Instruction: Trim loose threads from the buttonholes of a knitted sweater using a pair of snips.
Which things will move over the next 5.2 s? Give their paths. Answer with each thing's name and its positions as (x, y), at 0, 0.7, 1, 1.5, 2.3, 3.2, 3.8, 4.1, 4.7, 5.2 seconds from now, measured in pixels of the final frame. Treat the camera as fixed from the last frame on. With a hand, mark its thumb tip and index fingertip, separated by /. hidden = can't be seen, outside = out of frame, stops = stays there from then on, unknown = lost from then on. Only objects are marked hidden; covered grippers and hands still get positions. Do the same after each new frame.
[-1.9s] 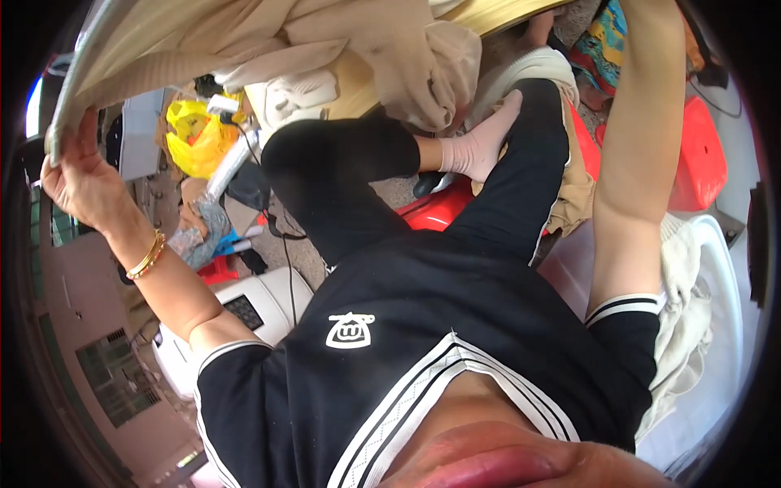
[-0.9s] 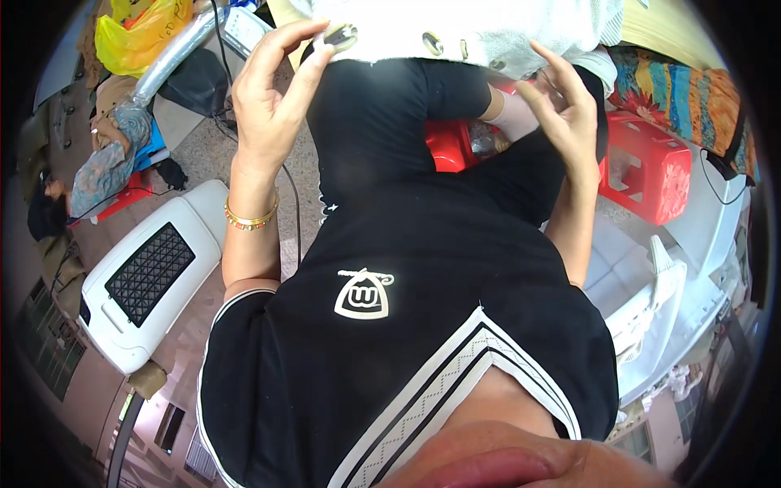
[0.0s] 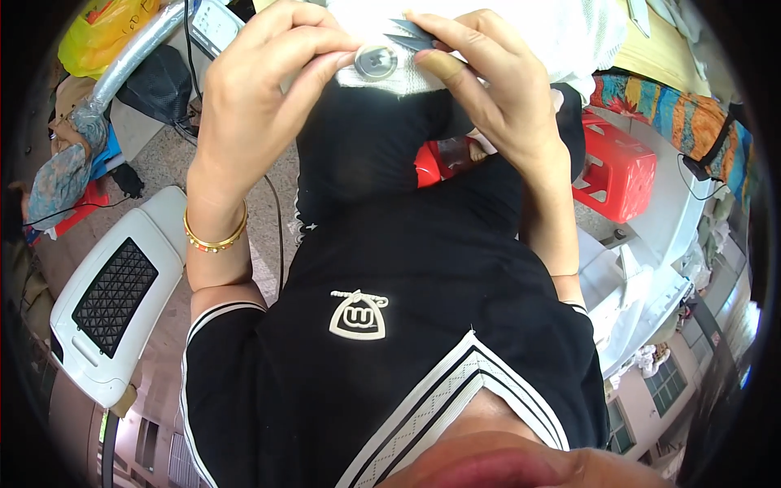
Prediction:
cream knitted button-up sweater: (445, 22) (429, 38) (428, 41) (423, 46) (406, 41) (404, 27) (428, 12) (424, 12) (431, 9) (430, 6)
dark metal thread snips: (430, 43) (418, 74) (420, 78) (450, 79) (483, 81) (442, 90) (470, 65) (454, 59) (449, 58) (447, 55)
left hand: (337, 56)/(352, 44) (347, 64)/(347, 55) (349, 63)/(349, 53) (351, 55)/(352, 46) (283, 60)/(276, 41) (288, 47)/(286, 36) (376, 30)/(388, 19) (376, 30)/(385, 21) (375, 29)/(388, 17) (379, 36)/(400, 13)
right hand: (427, 63)/(414, 17) (427, 104)/(416, 26) (426, 110)/(415, 35) (422, 117)/(404, 53) (456, 97)/(479, 51) (425, 107)/(423, 66) (447, 73)/(457, 33) (428, 65)/(437, 29) (427, 65)/(432, 33) (424, 65)/(431, 33)

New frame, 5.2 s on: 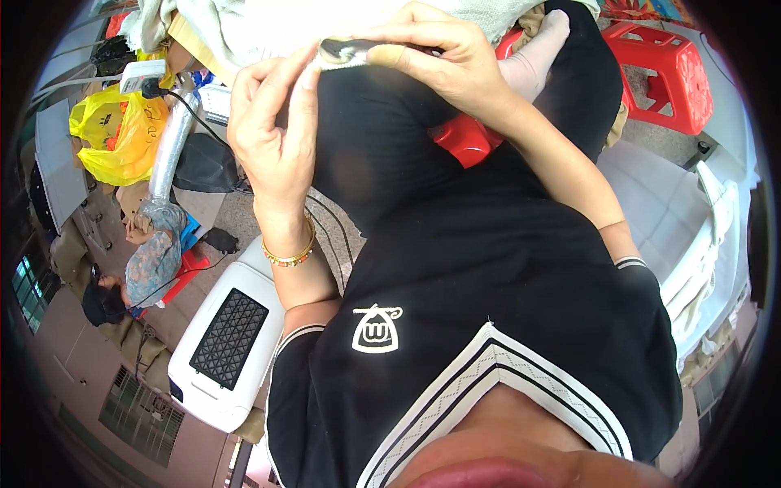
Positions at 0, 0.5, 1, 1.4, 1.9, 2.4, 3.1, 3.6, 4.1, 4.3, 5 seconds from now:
cream knitted button-up sweater: (336, 18) (342, 17) (318, 21) (317, 23) (351, 20) (364, 20) (369, 108) (347, 125) (337, 135) (337, 135) (331, 137)
dark metal thread snips: (388, 46) (408, 40) (380, 31) (376, 40) (443, 36) (453, 44) (400, 184) (384, 149) (348, 168) (347, 165) (330, 174)
left hand: (313, 72)/(312, 45) (321, 52)/(311, 44) (313, 53)/(306, 47) (315, 55)/(308, 48) (316, 69)/(305, 55) (272, 78)/(276, 71) (241, 167)/(236, 158) (323, 178)/(301, 170) (315, 178)/(293, 176) stops
right hand: (374, 68)/(359, 37) (391, 55)/(373, 21) (375, 43)/(354, 14) (372, 51)/(349, 22) (414, 58)/(406, 20) (439, 54)/(435, 43) (410, 174)/(387, 170) (397, 169)/(360, 142) (369, 180)/(331, 148) (368, 180)/(331, 149) (353, 179)/(323, 157)

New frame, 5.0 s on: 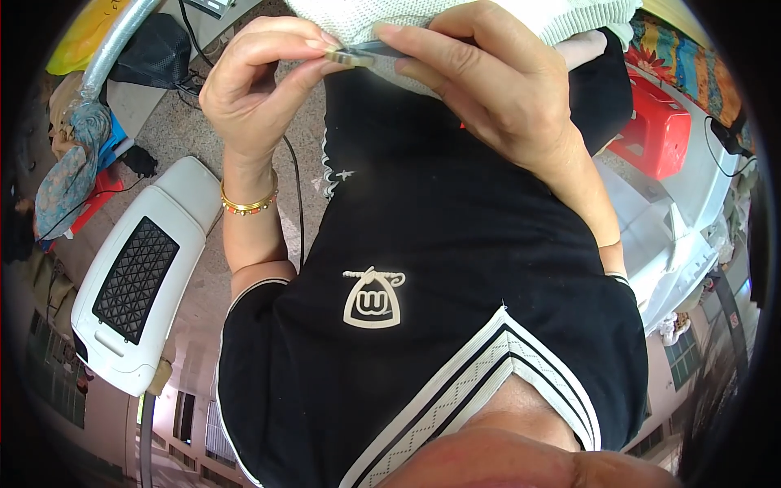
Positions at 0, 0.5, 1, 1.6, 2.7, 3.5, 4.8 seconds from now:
cream knitted button-up sweater: (403, 12) (404, 13) (402, 36) (412, 42) (393, 27) outside outside
dark metal thread snips: (388, 52) (388, 54) (424, 22) (436, 27) outside (500, 26) (483, 63)
left hand: (328, 59)/(317, 42) (326, 61)/(311, 42) (334, 56)/(312, 30) (354, 35)/(339, 8) (330, 13)/(339, 5) outside (377, 36)/(356, 10)
right hand: (412, 72)/(399, 24) (424, 83)/(407, 18) (435, 52)/outside (447, 55)/outside (432, 24)/outside (495, 50)/outside (491, 48)/outside

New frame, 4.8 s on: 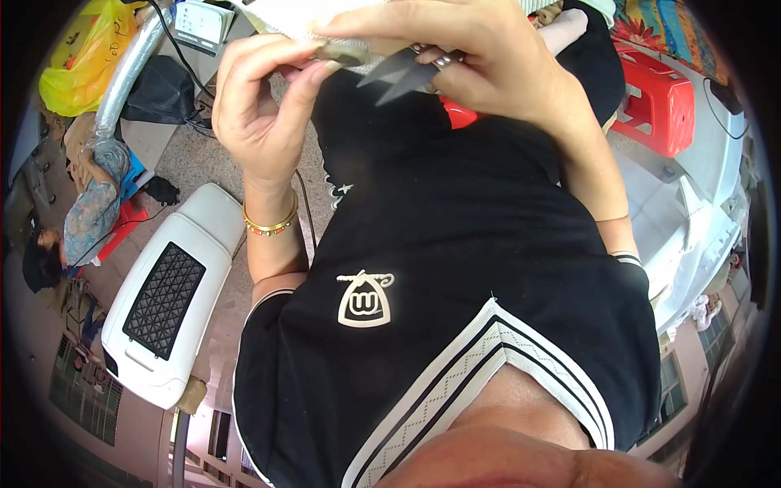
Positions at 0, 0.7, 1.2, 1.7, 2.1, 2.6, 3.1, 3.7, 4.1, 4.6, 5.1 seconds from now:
cream knitted button-up sweater: (342, 15) (365, 25) (374, 31) (368, 43) (369, 42) (367, 44) (365, 33) (380, 27) (356, 26) (363, 43) (367, 43)
dark metal thread snips: (417, 68) (436, 56) (419, 15) (388, 19) (386, 19) (387, 21) (391, 8) (421, 2) (411, 12) (373, 17) (379, 18)
left hand: (332, 63)/(306, 47) (324, 42)/(318, 25) (303, 34)/(304, 23) (309, 33)/(306, 23) (308, 33)/(305, 23) (307, 34)/(304, 23) (263, 28)/(264, 22) (338, 56)/(318, 34) (309, 53)/(295, 35) (315, 47)/(304, 30) (314, 48)/(304, 29)
right hand: (431, 50)/outside (413, 41)/(399, 34) (417, 40)/outside (403, 42)/outside (403, 39)/outside (401, 39)/outside (406, 25)/outside (416, 26)/outside (413, 35)/outside (404, 45)/outside (406, 46)/outside

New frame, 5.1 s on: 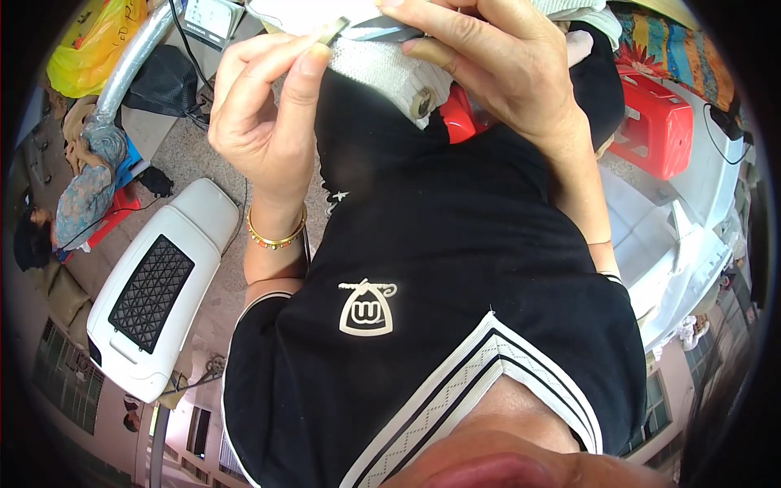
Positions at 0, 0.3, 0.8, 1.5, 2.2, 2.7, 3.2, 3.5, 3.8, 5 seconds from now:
cream knitted button-up sweater: (378, 55) (374, 53) (373, 56) (373, 40) (380, 64) (384, 56) (381, 58) (381, 64) (381, 64) outside
dark metal thread snips: (393, 30) (382, 34) (377, 36) (438, 29) (419, 41) (417, 43) (402, 44) (398, 44) (395, 42) (645, 21)
right hand: (416, 61)/outside (406, 59)/outside (401, 60)/outside (429, 50)/outside (430, 67)/(412, 1) (432, 71)/outside (420, 71)/(404, 2) (416, 74)/(403, 5) (401, 48)/outside (624, 9)/(613, 15)

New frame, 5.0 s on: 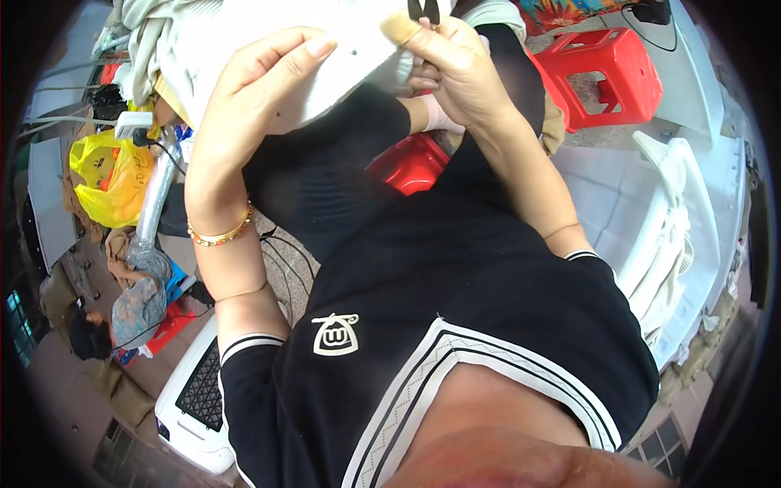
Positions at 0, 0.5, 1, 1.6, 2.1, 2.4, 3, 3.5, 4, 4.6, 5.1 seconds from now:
cream knitted button-up sweater: (317, 30) outside (412, 23) (337, 27) (337, 23) (332, 26) (317, 20) (324, 7) outside hidden outside
dark metal thread snips: (423, 12) hidden hidden hidden (474, 64) (471, 67) hidden hidden hidden hidden hidden
left hand: (326, 51)/(342, 55) (311, 51)/(319, 33) (388, 20)/(393, 5) (441, 50)/(442, 52) (434, 53)/(434, 56) (430, 52)/(432, 54) (405, 68)/(404, 44) (247, 104)/(232, 90) outside unknown
right hand: (399, 24)/(400, 37) outside (589, 7)/(578, 20) (540, 27)/(533, 22) (472, 75)/(472, 48) (464, 80)/(465, 51) (507, 57)/(505, 32) (408, 99)/(380, 41) unknown

